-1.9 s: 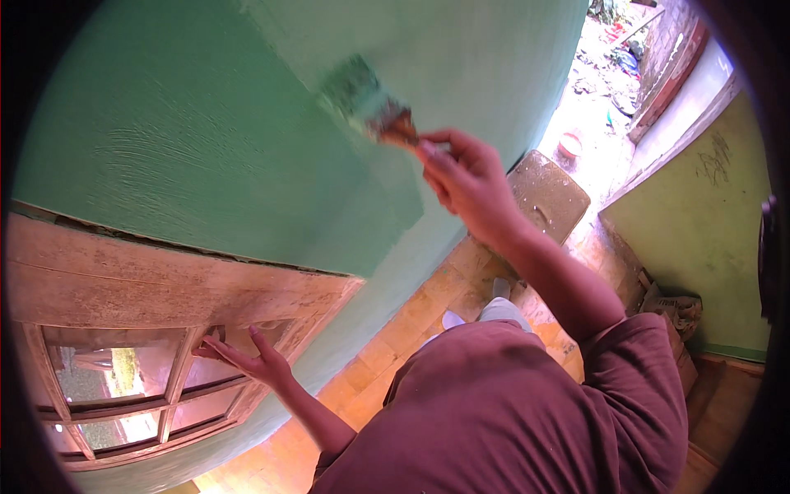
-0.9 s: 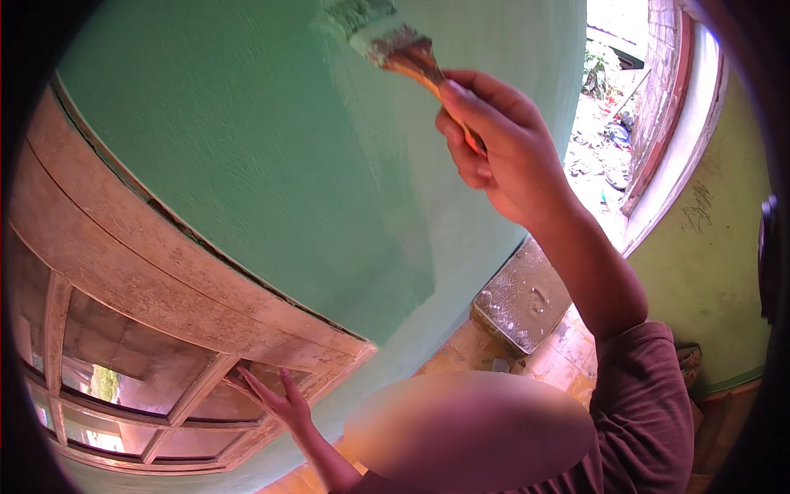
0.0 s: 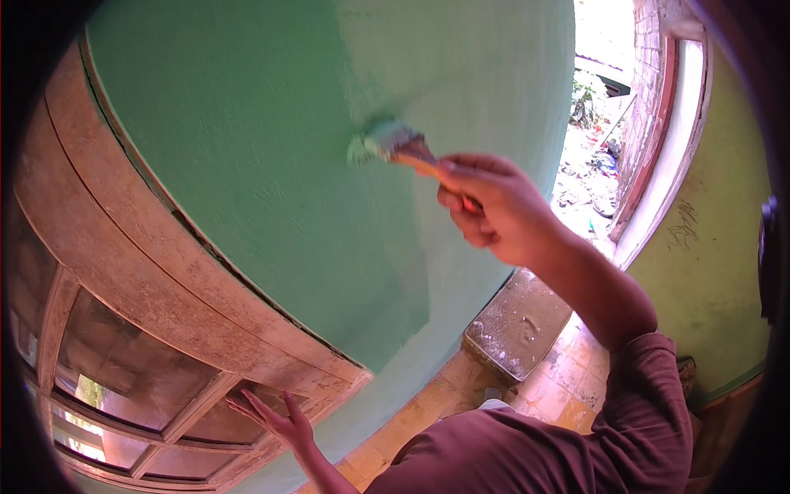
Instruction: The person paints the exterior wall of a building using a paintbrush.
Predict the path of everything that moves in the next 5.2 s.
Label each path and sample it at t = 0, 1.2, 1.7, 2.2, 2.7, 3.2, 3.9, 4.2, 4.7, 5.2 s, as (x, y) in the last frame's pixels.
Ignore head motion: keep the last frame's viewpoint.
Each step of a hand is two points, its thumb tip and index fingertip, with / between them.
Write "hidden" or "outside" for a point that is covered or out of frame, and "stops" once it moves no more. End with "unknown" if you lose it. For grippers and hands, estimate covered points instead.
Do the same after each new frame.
wooden-handled paintbrush: (405, 147) (406, 172) (394, 91) (379, 7) (390, 68) (383, 32) outside (385, 40) hidden outside
right hand: (443, 169)/(435, 185) (456, 173)/(428, 164) unknown

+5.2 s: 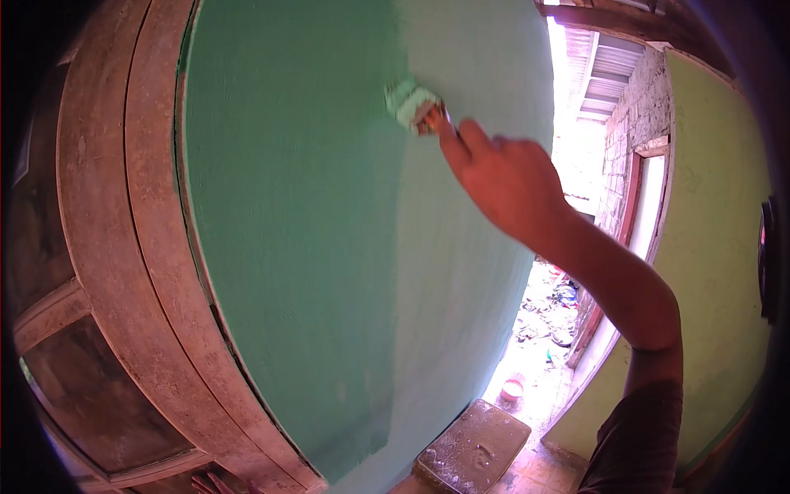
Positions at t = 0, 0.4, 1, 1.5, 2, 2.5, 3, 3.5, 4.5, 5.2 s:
wooden-handled paintbrush: (425, 114) (428, 252) (417, 252) (410, 252) (387, 415) (400, 449) (423, 303) (444, 101) (409, 323) (401, 182)
right hand: (483, 159)/(460, 125) (468, 237)/(454, 234) (476, 8)/(473, 2) (437, 292)/(428, 263) (397, 442)/(397, 422) (415, 458)/(407, 445) (444, 333)/(434, 315) (466, 134)/(457, 109) (445, 323)/(422, 312) (444, 228)/(420, 189)

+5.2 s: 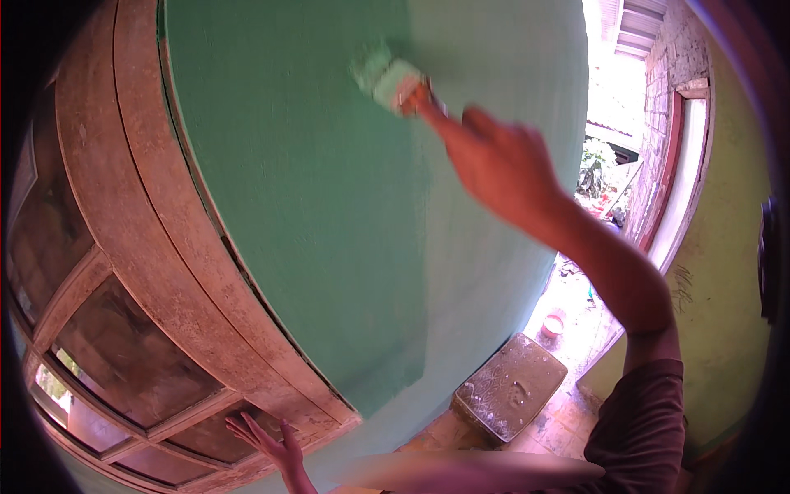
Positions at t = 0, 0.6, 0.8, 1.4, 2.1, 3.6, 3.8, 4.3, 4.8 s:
wooden-handled paintbrush: (407, 93) (412, 239) (413, 160) outside outside (472, 134) (428, 6) outside (441, 205)
right hand: (461, 138)/(429, 98) (451, 239)/(434, 234) (458, 162)/(441, 153) outside (458, 7)/(447, 3) (511, 96)/(485, 86) outside outside (498, 223)/(482, 200)

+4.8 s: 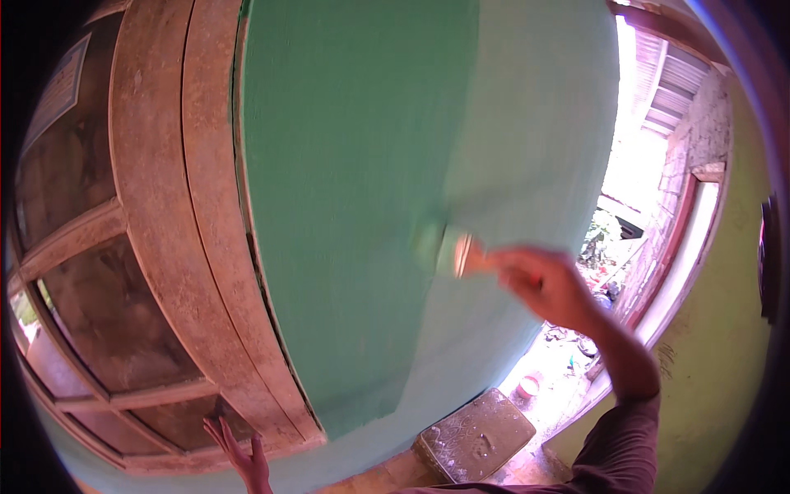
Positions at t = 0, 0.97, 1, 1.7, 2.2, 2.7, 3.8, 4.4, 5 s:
wooden-handled paintbrush: (462, 254) outside outside outside outside outside (405, 88) (395, 112) (404, 88)
left hand: (255, 434)/(223, 415) outside outside outside outside outside (352, 399)/(348, 402) (327, 412)/(316, 405) (332, 404)/(319, 395)
right hand: (510, 282)/(500, 258) outside outside outside outside outside (418, 98)/(410, 94) (403, 126)/(399, 127) (411, 103)/(402, 107)

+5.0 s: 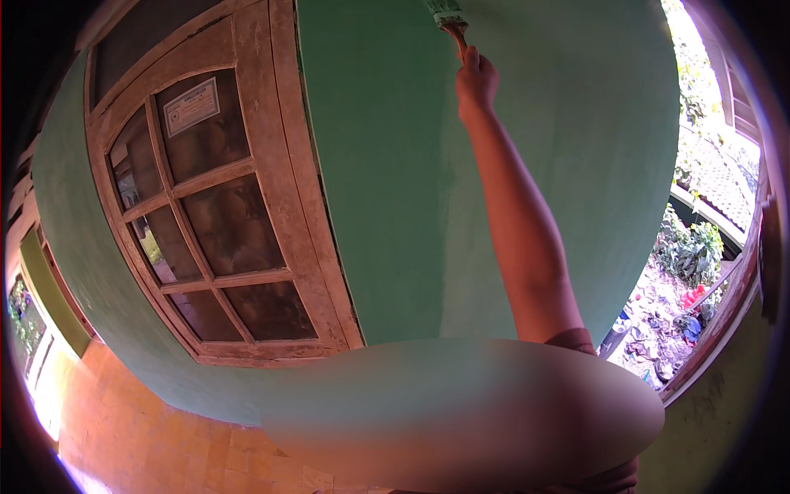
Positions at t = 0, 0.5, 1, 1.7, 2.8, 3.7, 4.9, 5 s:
wooden-handled paintbrush: (452, 23) (449, 81) (482, 17) (450, 204) (383, 415) outside outside outside
left hand: outside/(320, 492) outside/(325, 487) outside/(328, 486) (348, 485)/(352, 483) outside outside unknown
right hand: (472, 52)/(458, 64) (463, 112)/(453, 127) (502, 50)/(510, 63) (469, 220)/(463, 208) (389, 399)/(388, 398) outside outside outside

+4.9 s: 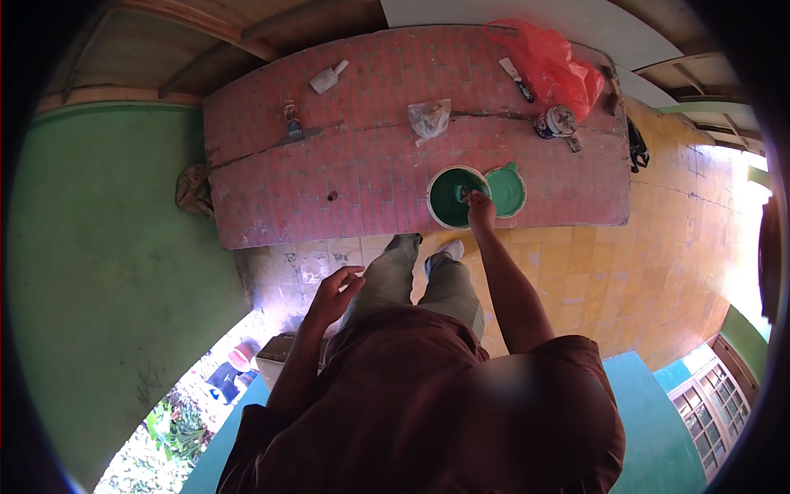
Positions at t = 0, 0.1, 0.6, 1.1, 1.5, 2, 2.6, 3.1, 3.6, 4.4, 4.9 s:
wooden-handled paintbrush: (465, 195) (462, 195) (462, 197) (469, 218) (507, 233) (563, 280) (550, 385) (466, 491) outside outside outside
left hand: (362, 281)/(362, 271) (358, 283)/(358, 272) (346, 286)/(348, 277) (358, 269)/(362, 261) (381, 275)/(385, 265) (427, 293)/(432, 280) (435, 293)/(442, 287) (427, 315)/(431, 309) (393, 385)/(397, 378) (414, 441)/(414, 436) (431, 459)/(431, 454)
right hand: (470, 194)/(472, 192) (467, 193)/(469, 191) (462, 191)/(465, 191) (505, 233)/(495, 229) (529, 245)/(523, 237) (580, 304)/(578, 299) (537, 415)/(541, 411) outside outside outside outside

